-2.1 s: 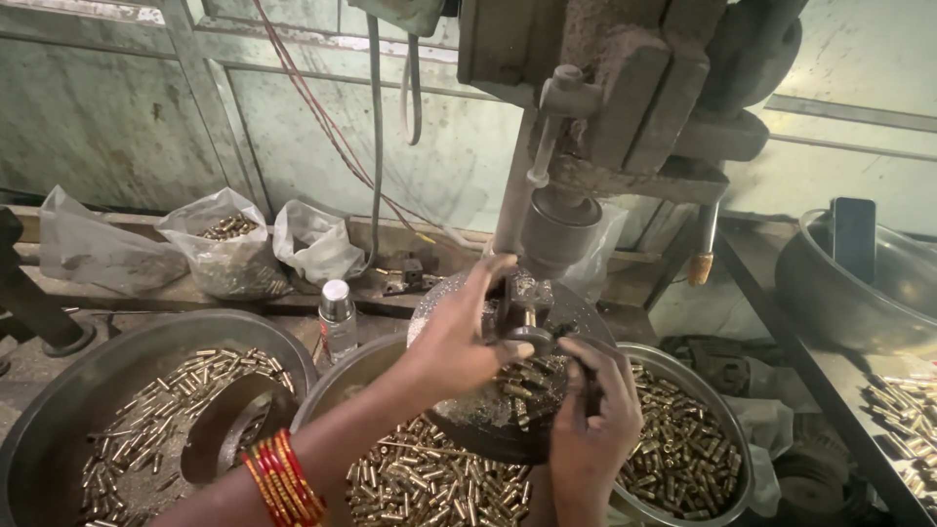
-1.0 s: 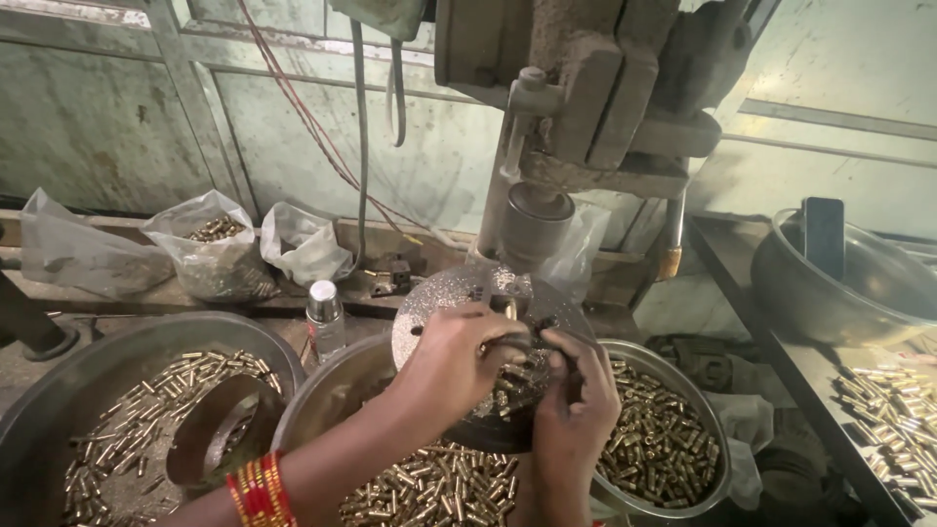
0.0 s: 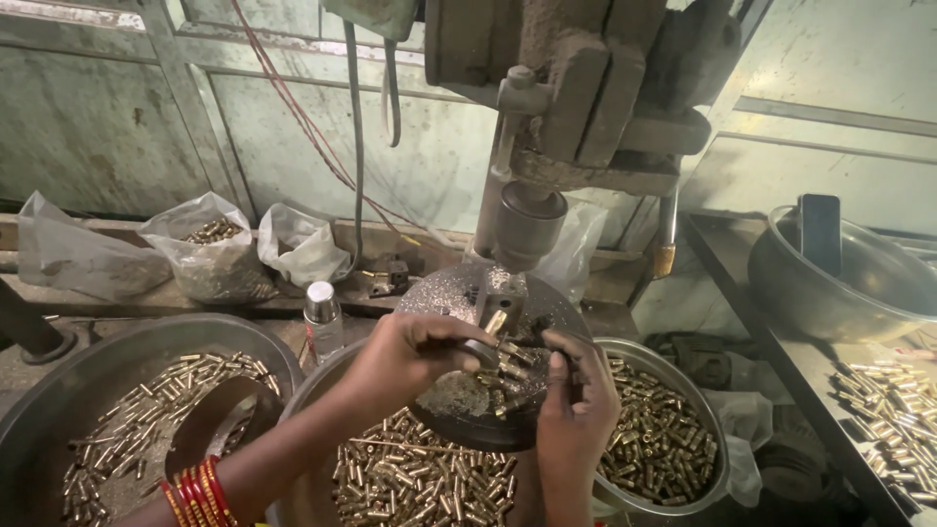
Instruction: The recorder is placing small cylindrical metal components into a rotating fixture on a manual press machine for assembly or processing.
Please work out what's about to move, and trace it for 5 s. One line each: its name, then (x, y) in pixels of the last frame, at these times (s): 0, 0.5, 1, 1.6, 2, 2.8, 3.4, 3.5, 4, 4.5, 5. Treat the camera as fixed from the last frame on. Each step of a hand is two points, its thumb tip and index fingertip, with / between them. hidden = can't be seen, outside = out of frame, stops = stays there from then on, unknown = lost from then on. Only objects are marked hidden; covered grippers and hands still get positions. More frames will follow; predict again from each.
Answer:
round dark metal holder knob: (480, 353) (479, 341) (482, 351) (516, 378) (506, 380) (513, 508) hidden hidden hidden hidden (450, 336)
small brass cylinder: (496, 321) (497, 315) (510, 331) (549, 363) (564, 357) (549, 349) hidden hidden hidden hidden hidden
left hand: (472, 364)/(488, 346) (478, 354)/(490, 332) (480, 356)/(489, 350) (501, 381)/(527, 365) (473, 379)/(522, 373) (471, 519)/(525, 508) outside outside outside outside (436, 350)/(455, 333)
right hand: (555, 353)/(550, 334) (553, 352)/(549, 334) (558, 353)/(550, 333) (559, 363)/(556, 351) (585, 354)/(575, 344) (562, 358)/(566, 338) (557, 300)/(537, 276) (554, 304)/(532, 279) (546, 287)/(544, 269) (577, 271)/(573, 259) (585, 427)/(594, 399)

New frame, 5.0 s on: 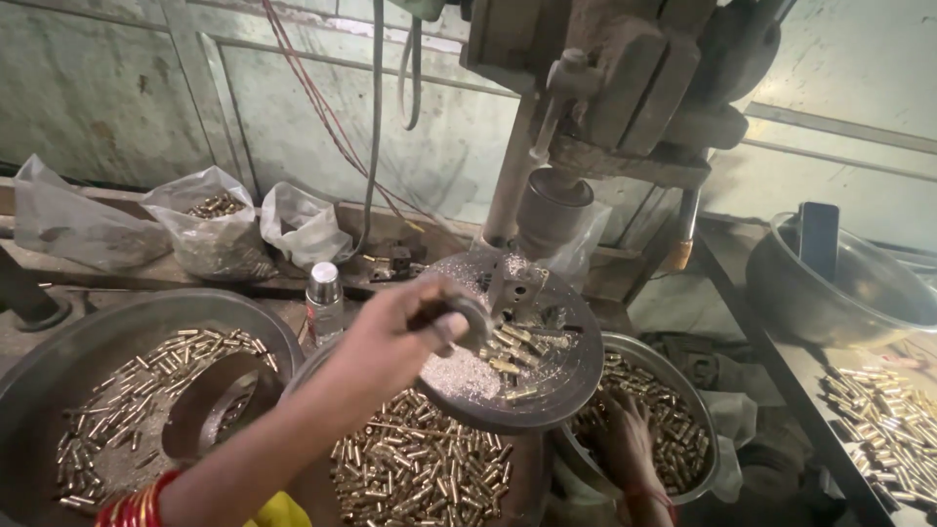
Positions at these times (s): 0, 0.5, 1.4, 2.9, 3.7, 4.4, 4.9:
round dark metal holder knob: (467, 321) (446, 307) (510, 359) (503, 321) (517, 313) (521, 309) (516, 315)
small brass cylinder: hidden hidden (546, 364) (512, 298) (518, 295) (521, 291) hidden
left hand: (453, 334)/(472, 318) (456, 306)/(453, 296) (513, 363)/(523, 344) (499, 333)/(509, 301) (506, 319)/(492, 240) (507, 314)/(496, 247) (509, 323)/(527, 299)
right hand: (582, 420)/(593, 393) (587, 394)/(585, 389) (566, 364)/(563, 349) (544, 353)/(552, 319) (656, 286)/(689, 239) (641, 163)/(642, 139) (607, 321)/(604, 309)

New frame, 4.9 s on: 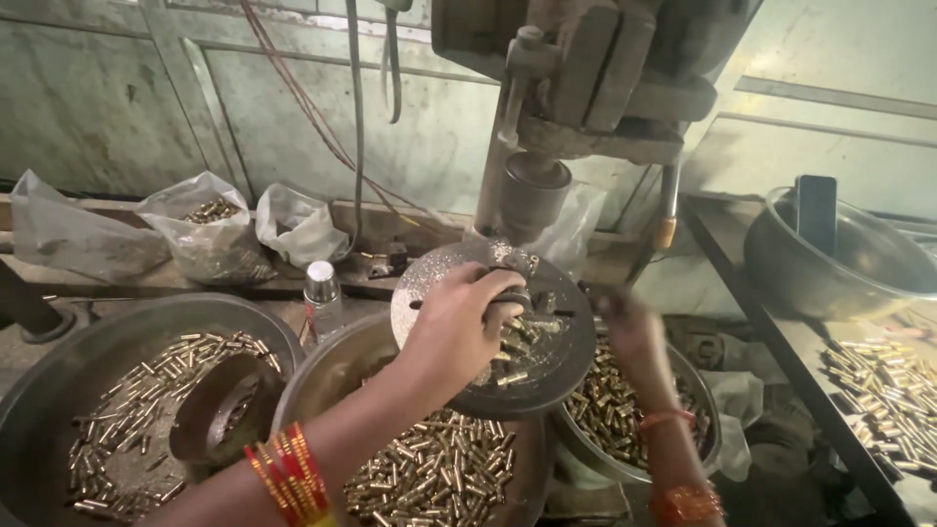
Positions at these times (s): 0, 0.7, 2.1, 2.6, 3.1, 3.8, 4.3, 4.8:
round dark metal holder knob: (508, 297) (470, 317) (509, 299) (505, 295) (510, 302) (504, 302) (478, 307) (489, 307)
small brass cylinder: hidden (600, 320) (509, 280) (506, 277) hidden hidden hidden hidden
small brass cylinder: hidden hidden hidden hidden hidden hidden (565, 320) (518, 313)
left hand: (502, 306)/(518, 281) (474, 326)/(479, 298) (491, 302)/(478, 215) (502, 301)/(487, 230) (493, 306)/(492, 266) (511, 313)/(520, 292) (484, 318)/(498, 293) (487, 310)/(502, 297)
right hand: (603, 301)/(600, 290) (608, 328)/(609, 316) (643, 255)/(663, 238) (630, 165)/(632, 135) (643, 246)/(642, 226) (570, 367)/(571, 366) (588, 328)/(588, 305) (526, 319)/(524, 299)

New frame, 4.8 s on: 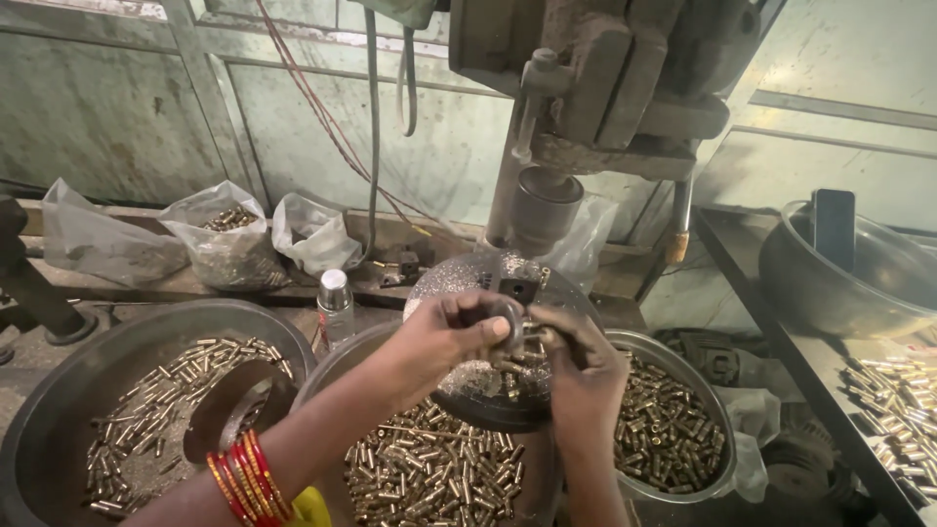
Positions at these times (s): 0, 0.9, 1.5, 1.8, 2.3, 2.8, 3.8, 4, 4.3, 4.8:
round dark metal holder knob: (504, 324) (521, 310) (523, 316) (524, 318) (522, 317) (486, 328) (512, 318) (516, 311) stops
steel press lever with orange tip: (681, 220) (672, 191) (666, 196) (680, 223) (680, 223) (680, 223) (680, 223) (680, 223) (680, 200) (679, 207)
small brass cylinder: (533, 329) (519, 292) (521, 297) hidden hidden hidden hidden hidden hidden hidden
small brass cylinder: hidden hidden hidden hidden hidden (617, 342) (515, 296) stops
left hand: (501, 326)/(516, 313) (507, 315)/(497, 243) (502, 317)/(484, 260) (513, 326)/(523, 296) (522, 331)/(537, 313) (490, 342)/(506, 310) (505, 324)/(514, 297) (503, 316)/(491, 272) (505, 317)/(496, 243) (496, 312)/(490, 247)
right hand: (540, 336)/(538, 316) (648, 203)/(648, 183) (643, 202)/(662, 169) (617, 325)/(605, 312) (585, 358)/(573, 361) (623, 355)/(628, 338) (561, 330)/(560, 309) (592, 317)/(603, 292) (650, 205)/(648, 182) (627, 159)/(635, 140)

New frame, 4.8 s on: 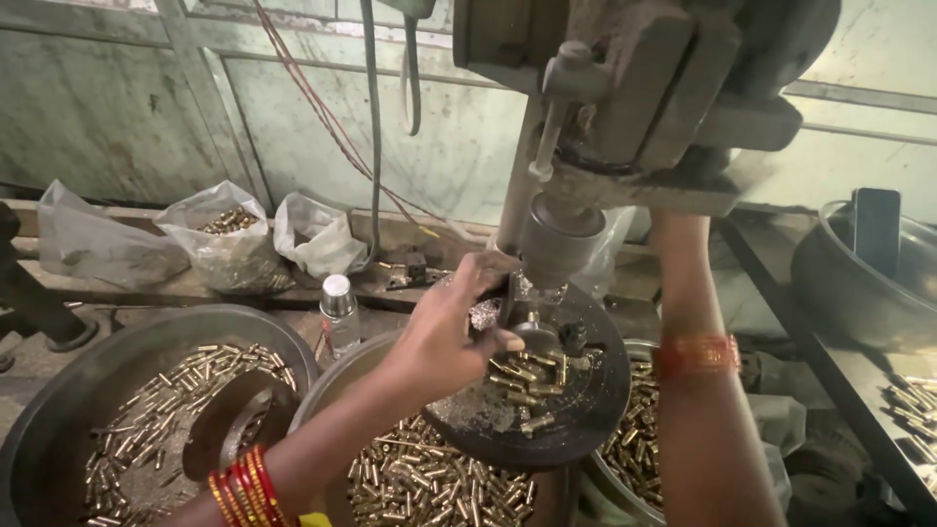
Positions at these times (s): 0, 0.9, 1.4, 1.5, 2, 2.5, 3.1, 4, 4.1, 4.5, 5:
round dark metal holder knob: (536, 338) (536, 346) (491, 353) (497, 350) (517, 351) (535, 335) (536, 337) (544, 347) (544, 349) (536, 347) (496, 354)
steel press lever with orange tip: (725, 224) (734, 251) stops
small brass cylinder: hidden hidden (633, 360) (594, 358) (544, 344) (535, 316) (536, 316) hidden hidden hidden hidden
left hand: (511, 337)/(504, 264) (536, 352)/(554, 328) (496, 365)/(513, 337) (498, 361)/(520, 334) (513, 366)/(524, 337) (514, 340)/(508, 292) (519, 342)/(514, 262) (542, 357)/(554, 326) (536, 359)/(555, 328) (536, 358)/(552, 335) (501, 365)/(516, 335)
right hand: (655, 161)/(664, 140) (612, 372)/(597, 370) (648, 373)/(650, 355) (621, 365)/(622, 349) (558, 347)/(553, 332) (609, 351)/(617, 325) (669, 207)/(665, 178) (609, 379)/(605, 381) (606, 374)/(599, 376) (615, 358)/(600, 356) (642, 370)/(639, 348)

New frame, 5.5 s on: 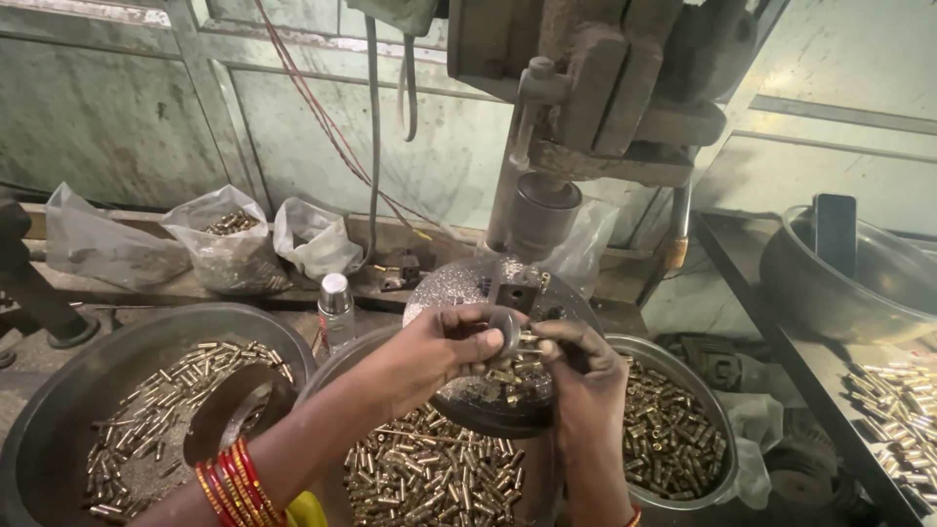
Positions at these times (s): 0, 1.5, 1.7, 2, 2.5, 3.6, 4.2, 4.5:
round dark metal holder knob: (502, 335) (519, 317) (519, 317) (527, 323) (502, 331) (493, 322) (505, 340) (505, 346)
small brass cylinder: (530, 341) (520, 299) (518, 300) hidden hidden hidden hidden hidden
left hand: (498, 339)/(519, 325) (502, 320)/(478, 257) (509, 318)/(484, 263) (527, 335)/(534, 305) (503, 348)/(516, 320) (492, 330)/(511, 311) (502, 350)/(524, 330) (505, 363)/(505, 341)
right hand: (538, 346)/(540, 328) (638, 165)/(637, 156) (657, 234)/(660, 210) (611, 384)/(605, 385) (618, 376)/(617, 368) (536, 349)/(551, 309) (547, 343)/(540, 332) (551, 346)/(552, 339)

